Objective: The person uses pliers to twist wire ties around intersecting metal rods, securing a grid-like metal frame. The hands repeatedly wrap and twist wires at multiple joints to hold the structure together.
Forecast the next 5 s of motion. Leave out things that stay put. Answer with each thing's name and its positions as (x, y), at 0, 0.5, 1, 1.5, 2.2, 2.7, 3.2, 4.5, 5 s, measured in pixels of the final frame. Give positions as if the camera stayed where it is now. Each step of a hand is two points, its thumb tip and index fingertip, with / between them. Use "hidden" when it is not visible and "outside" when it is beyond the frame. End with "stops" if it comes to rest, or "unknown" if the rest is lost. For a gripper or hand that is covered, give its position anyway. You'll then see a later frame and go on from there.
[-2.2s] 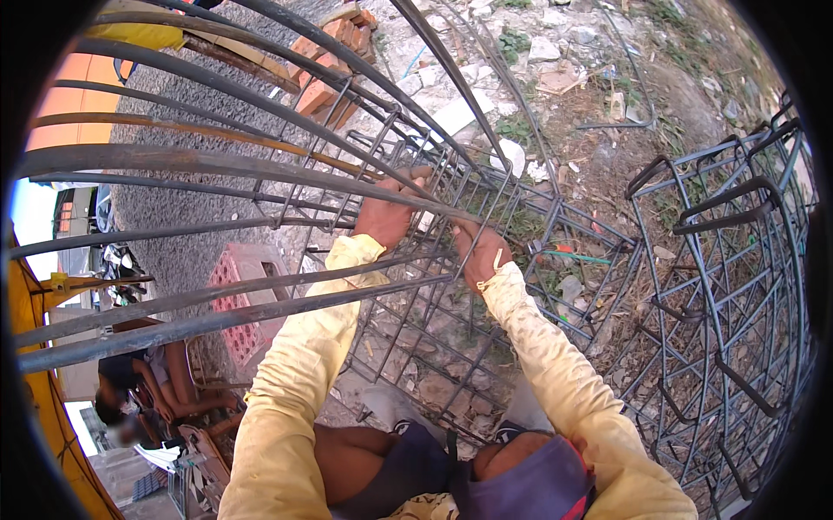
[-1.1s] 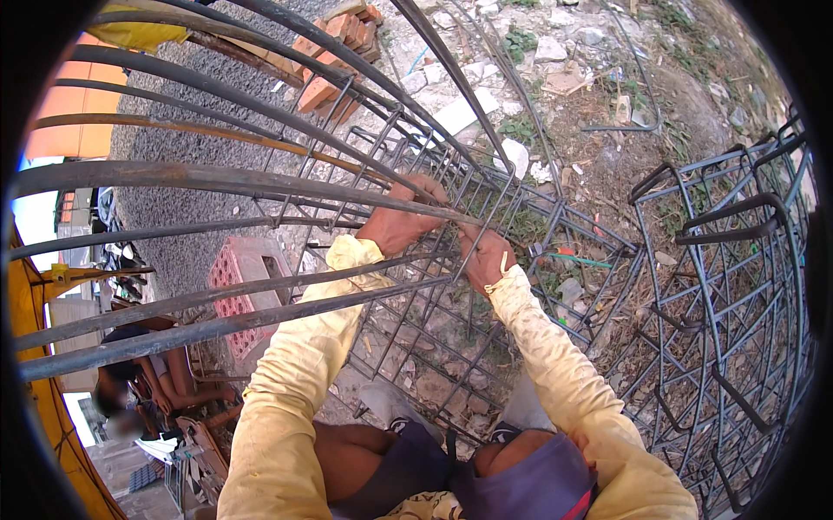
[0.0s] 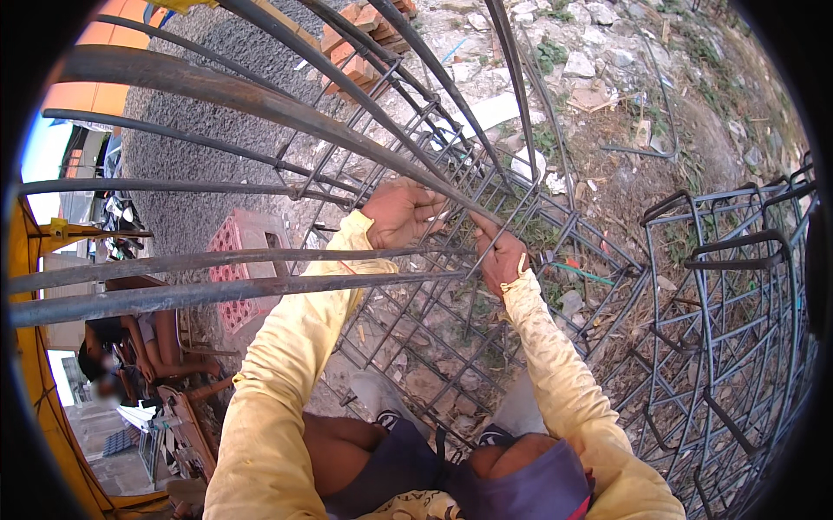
left hand: (435, 189)/(441, 184) (433, 191)/(441, 188) (448, 204)/(446, 202) (467, 208)/(456, 202) (443, 191)/(453, 191) (441, 196)/(449, 198) (444, 195)/(453, 198) (462, 196)/(461, 184) (380, 113)/(392, 157)
right hand: (482, 236)/(475, 218) (480, 235)/(474, 218) (480, 232)/(475, 216) (475, 237)/(472, 218) (475, 244)/(470, 229) (471, 231)/(461, 225) (480, 213)/(465, 235) (529, 280)/(528, 257) (566, 278)/(574, 251)

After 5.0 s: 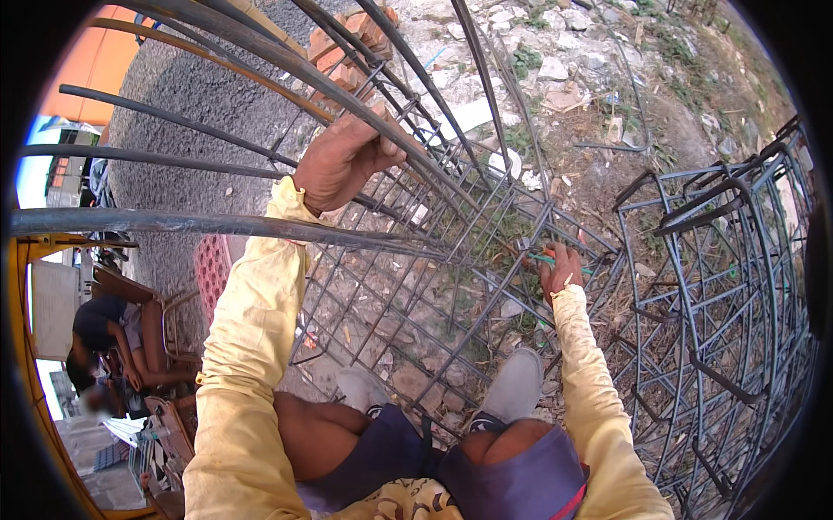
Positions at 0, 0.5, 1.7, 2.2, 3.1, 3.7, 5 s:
pliers with red and yellow handles: (541, 251) (548, 245) (486, 259) (471, 249) (491, 243) (484, 250) (482, 250)
left hand: (367, 105)/(378, 144) (381, 109)/(373, 143) (403, 109)/(400, 137) (405, 106)/(395, 148) (397, 108)/(398, 144) (403, 108)/(394, 134) (437, 166)/(428, 163)
right hand: (545, 267)/(551, 241) (545, 254)/(546, 244) (483, 277)/(476, 239) (478, 267)/(480, 237) (480, 248)/(502, 248) (485, 272)/(504, 242) (480, 281)/(481, 279)

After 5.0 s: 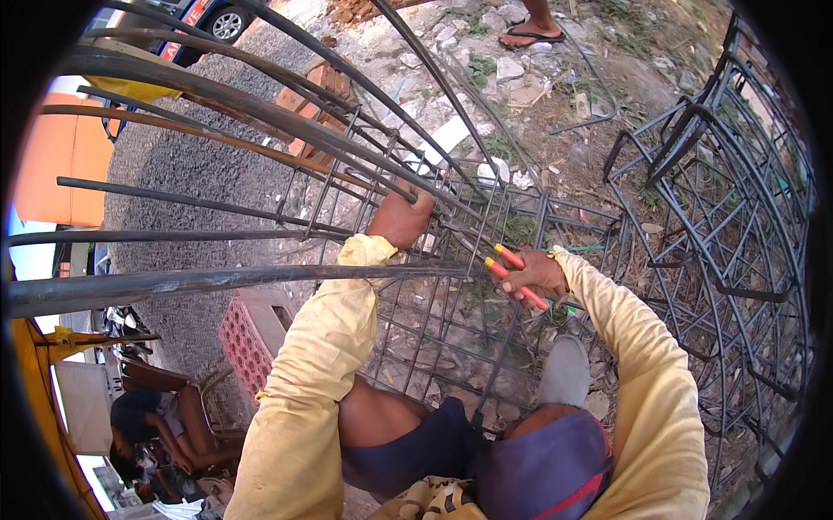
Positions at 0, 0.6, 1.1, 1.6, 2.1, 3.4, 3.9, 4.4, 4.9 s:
pliers with red and yellow handles: (495, 257) (493, 256) (495, 257) (493, 260) (493, 258) (501, 258) (513, 256) (528, 324) (508, 337)
left hand: (431, 192)/(422, 192) (425, 198)/(409, 200) (426, 199)/(422, 205) (427, 202)/(415, 211) (427, 202)/(413, 211) (433, 198)/(417, 209) (410, 208)/(413, 214) (469, 321)/(466, 298) (473, 282)/(485, 291)
right hand: (501, 286)/(502, 284) (504, 260)/(495, 272) (506, 285)/(503, 280) (503, 279)/(508, 256) (506, 249)/(506, 279) (509, 255)/(490, 275) (515, 252)/(513, 276) (531, 334)/(519, 339) (511, 353)/(510, 355)

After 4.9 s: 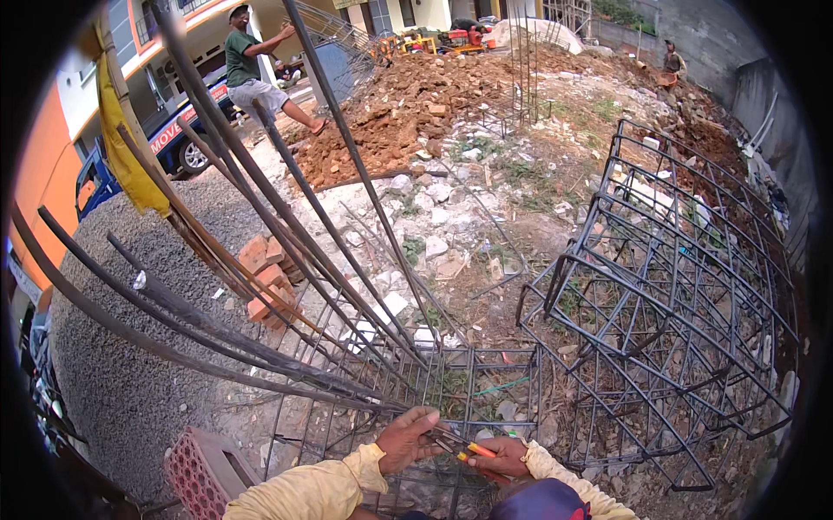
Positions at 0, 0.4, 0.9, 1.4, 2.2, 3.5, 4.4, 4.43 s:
pliers with red and yellow handles: (466, 451) (478, 463) (514, 441) (532, 416) (488, 384) hidden hidden hidden
thin metal tie wire: hidden hidden hidden hidden hidden (478, 382) (440, 315) (438, 320)
left hand: (431, 412)/(441, 420) (454, 449)/(453, 450) (443, 464)/(433, 445) (458, 410)/(449, 415) (452, 401)/(460, 401) (465, 381)/(472, 374) (444, 349)/(428, 356) (442, 349)/(425, 356)
right hand: (471, 461)/(470, 465) (482, 472)/(477, 470) (516, 454)/(517, 449) (538, 423)/(534, 414) (481, 390)/(477, 381) (482, 381)/(484, 384) (456, 312)/(453, 306) (454, 315)/(451, 309)

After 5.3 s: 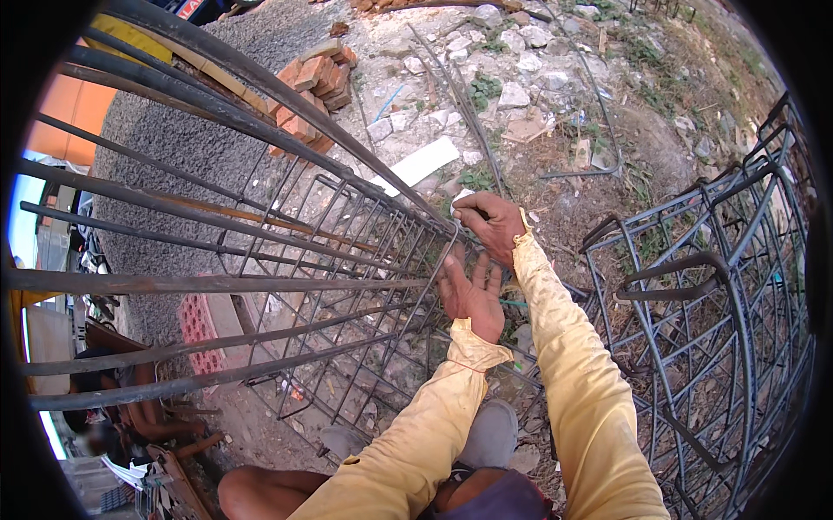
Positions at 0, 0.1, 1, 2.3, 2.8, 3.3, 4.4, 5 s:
left hand: (445, 258)/(447, 249) (451, 262)/(451, 252) (467, 229)/(462, 231) (442, 206)/(421, 206) (460, 238)/(410, 212) (452, 262)/(410, 220) (449, 243)/(433, 221) (451, 236)/(442, 221)
right hand: (462, 214)/(459, 206) (459, 215)/(457, 208) (469, 228)/(464, 224) (453, 233)/(451, 218) (451, 236)/(448, 218) (454, 233)/(444, 215) (460, 233)/(462, 207) (476, 238)/(480, 218)

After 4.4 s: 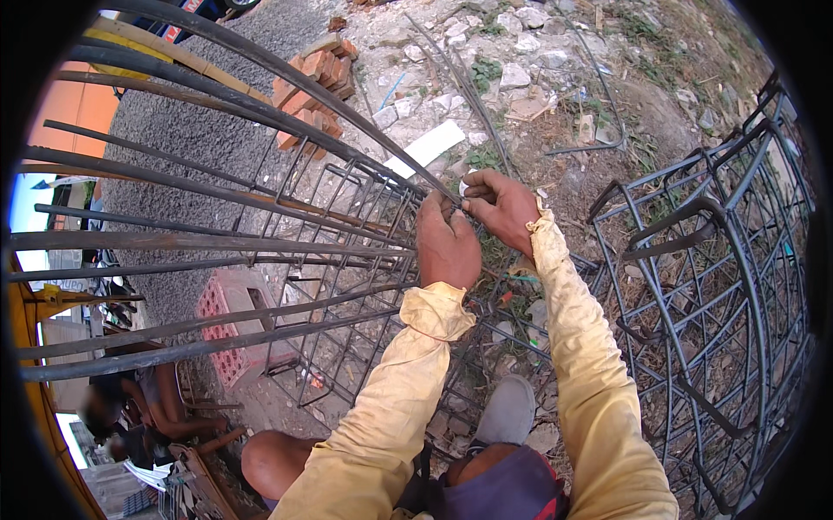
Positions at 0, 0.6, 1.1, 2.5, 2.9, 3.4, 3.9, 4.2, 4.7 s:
pliers with red and yellow handles: (506, 296) (506, 296) (506, 296) (506, 296) (499, 302) (551, 300) (540, 294) (533, 229) (539, 203)
left hand: (458, 216)/(441, 196) (460, 210)/(451, 197) (462, 208)/(453, 195) (454, 330)/(451, 297) (459, 376)/(470, 341) (405, 359)/(410, 317) (460, 336)/(451, 288) (460, 228)/(438, 201) (459, 206)/(455, 187)
right hand: (469, 206)/(470, 182) (485, 212)/(488, 192) (481, 217)/(472, 199) (509, 317)/(507, 295) (500, 308)/(495, 290) (565, 272)/(553, 259) (532, 299)/(532, 283) (538, 254)/(533, 225) (542, 248)/(518, 218)

